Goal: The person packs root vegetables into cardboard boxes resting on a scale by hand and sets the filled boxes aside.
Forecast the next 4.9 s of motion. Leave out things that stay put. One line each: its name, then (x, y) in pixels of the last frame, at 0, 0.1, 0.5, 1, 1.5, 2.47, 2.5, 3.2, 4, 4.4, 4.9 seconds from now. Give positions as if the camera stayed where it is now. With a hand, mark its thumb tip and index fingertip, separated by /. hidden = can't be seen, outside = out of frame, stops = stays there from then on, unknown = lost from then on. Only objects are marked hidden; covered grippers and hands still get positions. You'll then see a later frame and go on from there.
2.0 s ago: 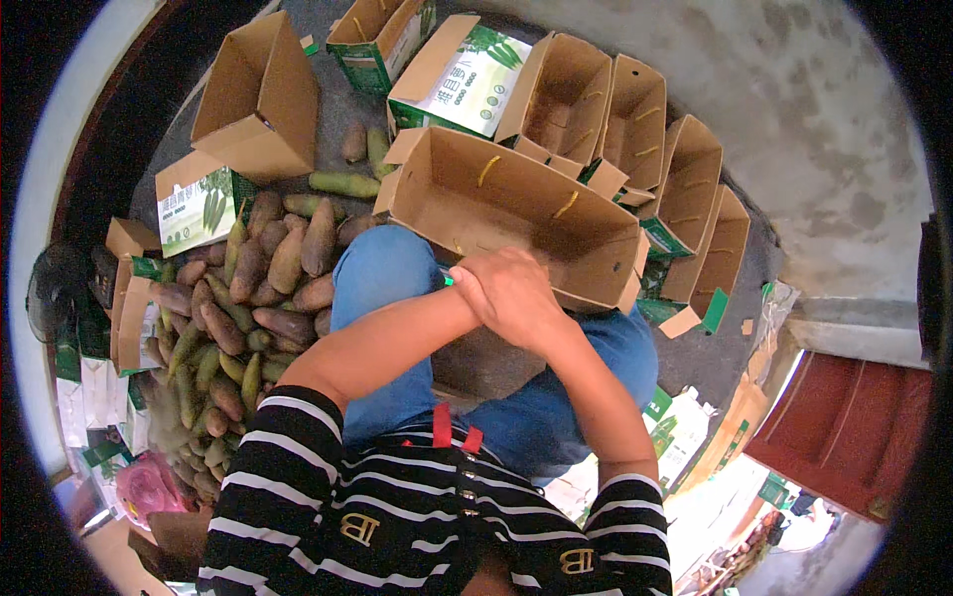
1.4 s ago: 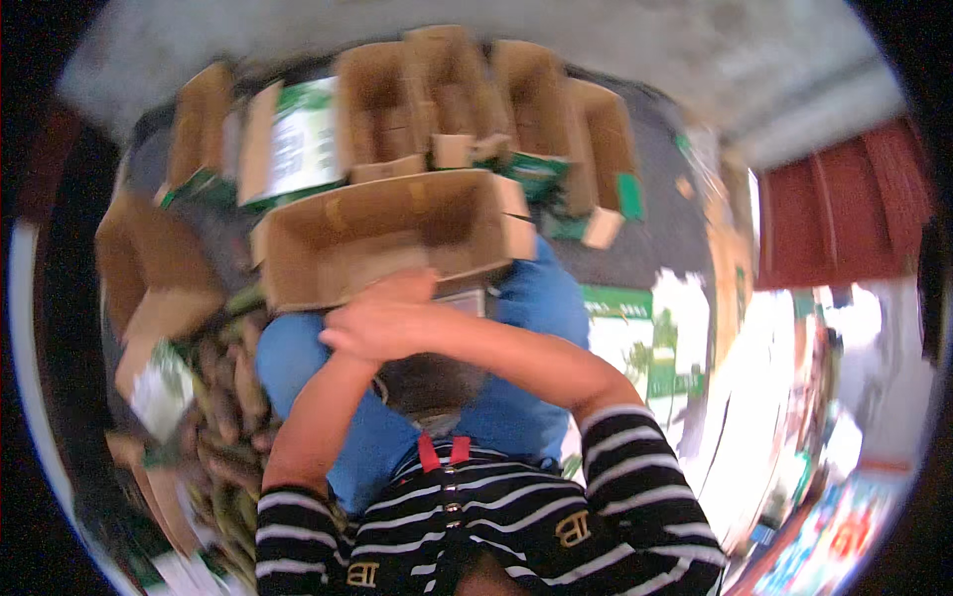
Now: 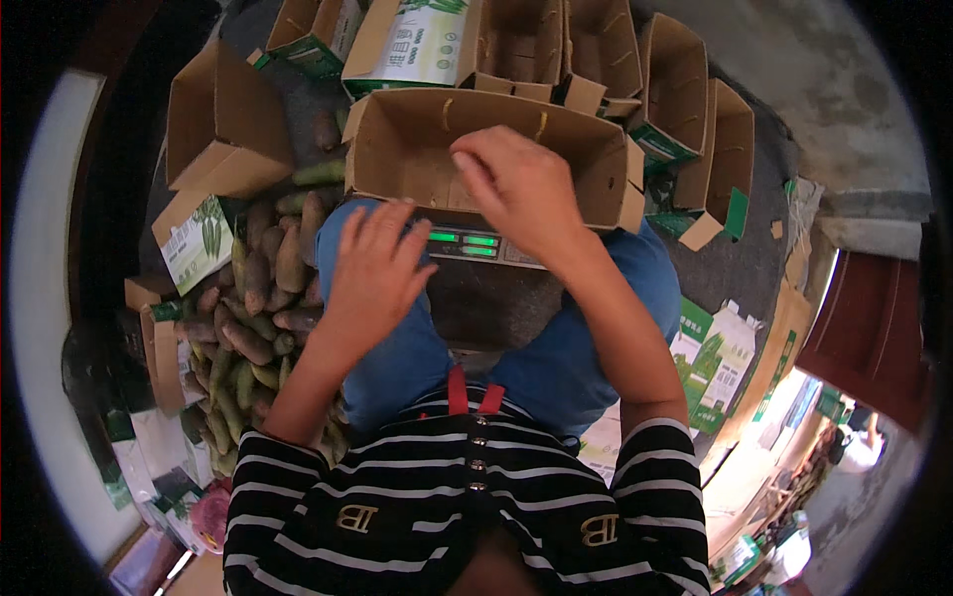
green radish: hidden hidden hidden hidden hidden hidden hidden (329, 384) (479, 134) (469, 150) (457, 166)
left hand: (425, 273)/(424, 225) (404, 264)/(392, 216) (410, 252)/(391, 206) (403, 262)/(382, 218) (418, 261)/(393, 210) (332, 406)/(315, 393) (335, 406)/(317, 393) (328, 378)/(320, 359) (381, 161)/(358, 133) (327, 330)/(315, 325) (379, 407)/(350, 401)
right hand: (468, 166)/(467, 156) (496, 141)/(494, 124) (854, 371)/(878, 289) (826, 449)/(867, 406) (665, 152)/(656, 84) (527, 205)/(517, 187) (526, 205)/(515, 187) (523, 211)/(508, 195) (527, 210)/(512, 198) stops

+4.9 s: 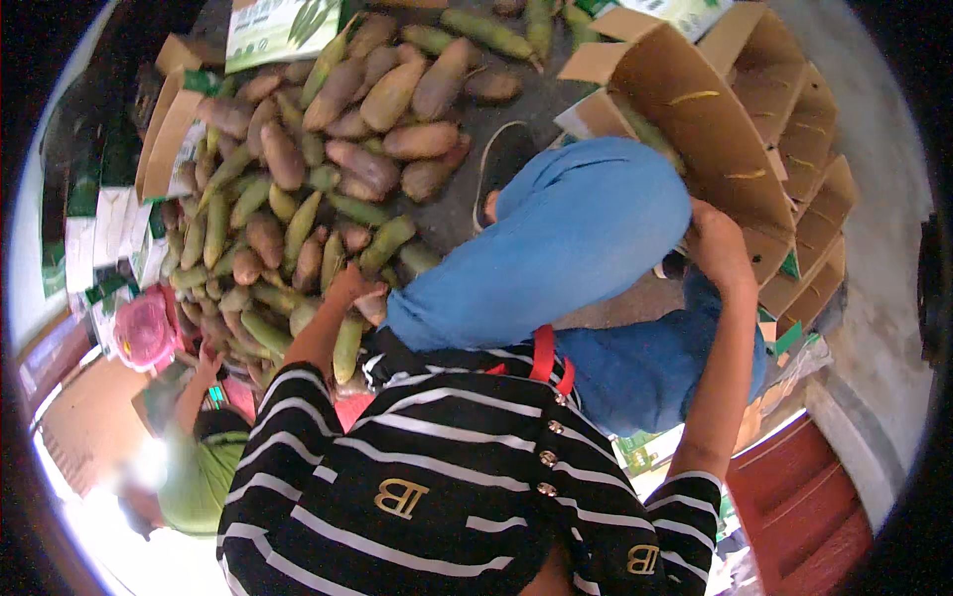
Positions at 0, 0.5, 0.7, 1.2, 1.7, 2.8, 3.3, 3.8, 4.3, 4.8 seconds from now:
plump brown radish: (369, 302) (446, 86) (672, 76) (660, 132) hidden hidden hidden hidden hidden (611, 124)
reddish-brown radish: (265, 238) (265, 238) (265, 238) (265, 238) (265, 238) (299, 204) (706, 115) hidden hidden hidden
thick green radish: (268, 331) (268, 331) (268, 331) (268, 331) (268, 331) (268, 331) (268, 331) (268, 331) (268, 331) (296, 335)
left hand: (381, 292)/(350, 270) (418, 129)/(377, 62) (625, 98)/(586, 6) (677, 149)/(650, 91) (545, 90)/(550, 68) (300, 207)/(288, 186) (687, 129)/(686, 77) (363, 179)/(351, 158) (324, 290)/(305, 278) (343, 293)/(327, 265)
right hand: (688, 227)/(679, 203) (671, 220)/(665, 205) (670, 217)/(663, 203) (676, 213)/(669, 200) (685, 226)/(675, 203) stops

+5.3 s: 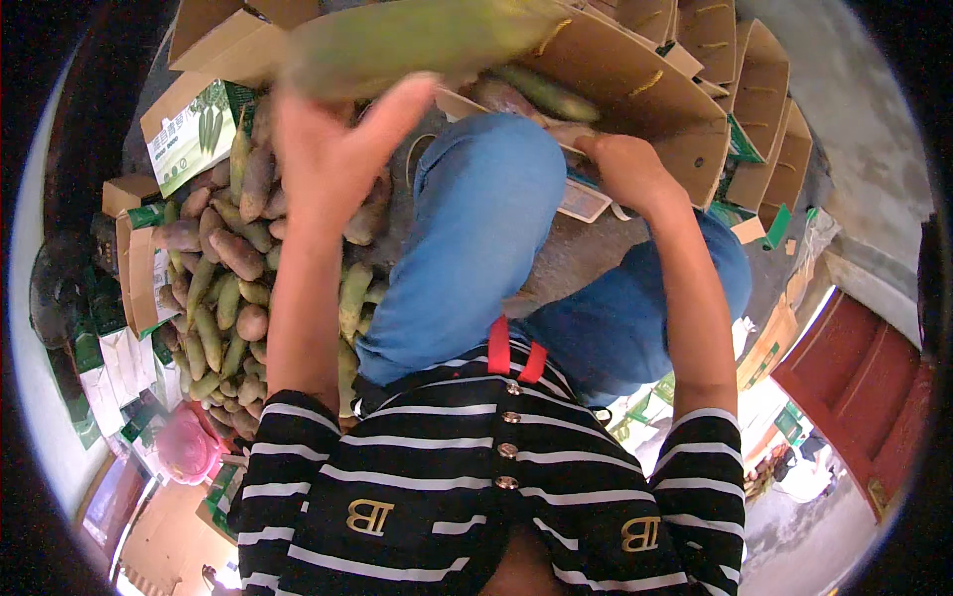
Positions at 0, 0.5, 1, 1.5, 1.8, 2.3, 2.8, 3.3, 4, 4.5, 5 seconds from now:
thick green radish: (417, 42) (558, 80) stops
tapered green radish: (359, 295) (359, 295) (363, 281) (323, 230) (376, 63) (562, 109) (562, 109) (562, 109) (562, 109) (562, 109) hidden
long slender green radish: (260, 314) (260, 314) (260, 314) (260, 314) (260, 314) (260, 314) (260, 314) (260, 314) (281, 319) (281, 185) (568, 106)
left hand: (401, 85)/(370, 47) (322, 244)/(307, 234) (372, 294)/(357, 265) (334, 233)/(303, 215) (353, 90)/(290, 65) (375, 243)/(361, 226) (291, 293)/(272, 284) (283, 304)/(272, 283) (306, 305)/(299, 288) (264, 213)/(233, 198) (467, 162)/(459, 106)
right hand: (600, 167)/(583, 150) (614, 164)/(595, 143) (609, 162)/(590, 145) (601, 164)/(580, 147) (602, 164)/(580, 147) (599, 161)/(579, 144) (615, 169)/(601, 151) (620, 165)/(608, 150) (613, 165)/(606, 151) (605, 170)/(587, 152) (588, 160)/(572, 152)

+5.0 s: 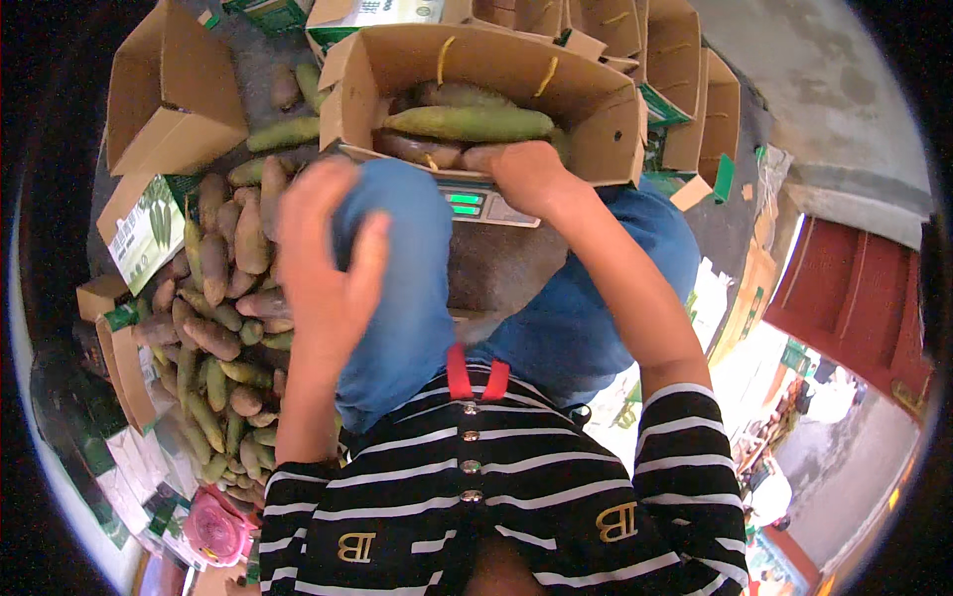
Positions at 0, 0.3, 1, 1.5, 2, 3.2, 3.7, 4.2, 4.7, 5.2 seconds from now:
left hand: (367, 222)/(343, 174) (405, 232)/(387, 182) (475, 122)/(470, 84) (458, 171)/(459, 156) (451, 173)/(447, 175) (450, 169)/(444, 173) (452, 168)/(445, 170) (449, 165)/(446, 167) (441, 176)/(439, 173) (452, 173)/(447, 168)
right hand: (502, 173)/(485, 169) (478, 180)/(484, 167) (485, 174)/(497, 162) (496, 176)/(498, 171) (491, 180)/(488, 183) (476, 181)/(473, 179) (475, 184)/(468, 175) (471, 179)/(467, 174) (473, 181)/(473, 180) (506, 176)/(507, 166)

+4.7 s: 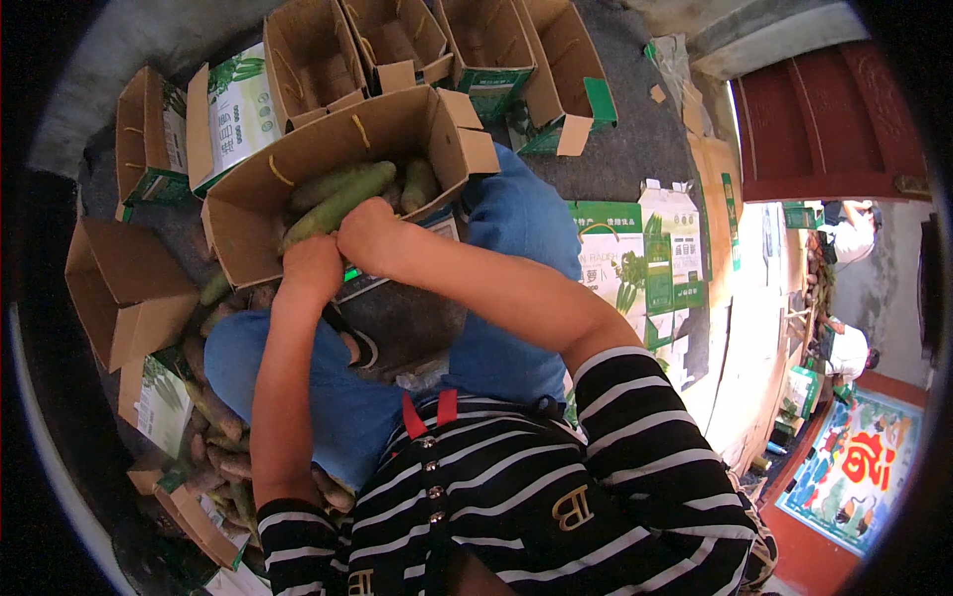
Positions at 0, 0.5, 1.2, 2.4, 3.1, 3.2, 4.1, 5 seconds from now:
right hand: (357, 250)/(360, 248) (362, 238)/(364, 226) (576, 124)/(569, 118) (579, 105)/(580, 107) (527, 135)/(516, 129) (523, 141)/(510, 133) (473, 201)/(472, 185) (471, 205)/(501, 213)

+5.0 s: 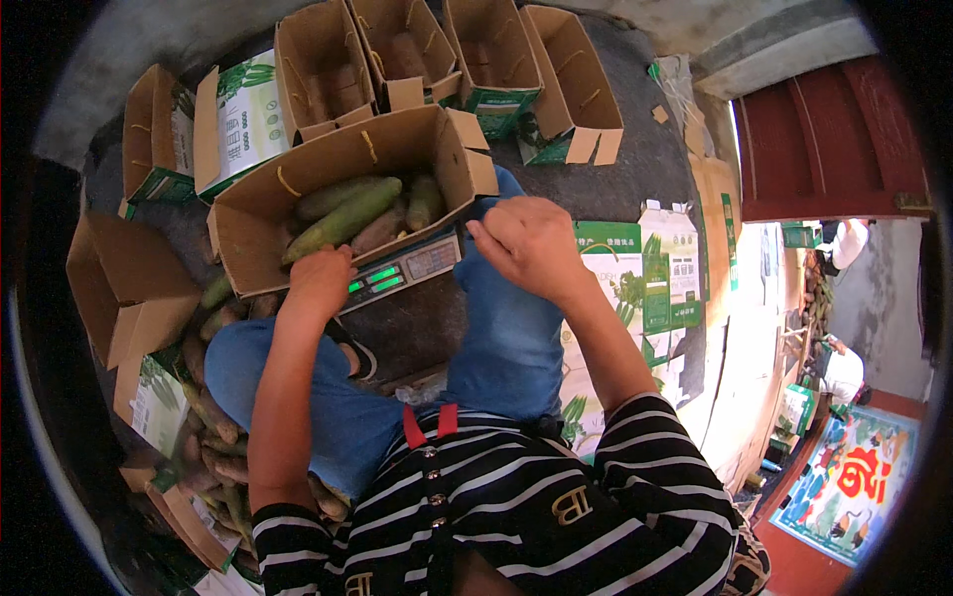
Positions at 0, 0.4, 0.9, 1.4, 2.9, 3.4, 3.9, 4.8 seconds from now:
right hand: (478, 226)/(506, 236) (471, 247)/(491, 245) (567, 563)/(534, 568) (442, 217)/(457, 239) (482, 165)/(469, 174) (480, 165)/(468, 174) (475, 170)/(464, 179) (476, 169)/(462, 181)

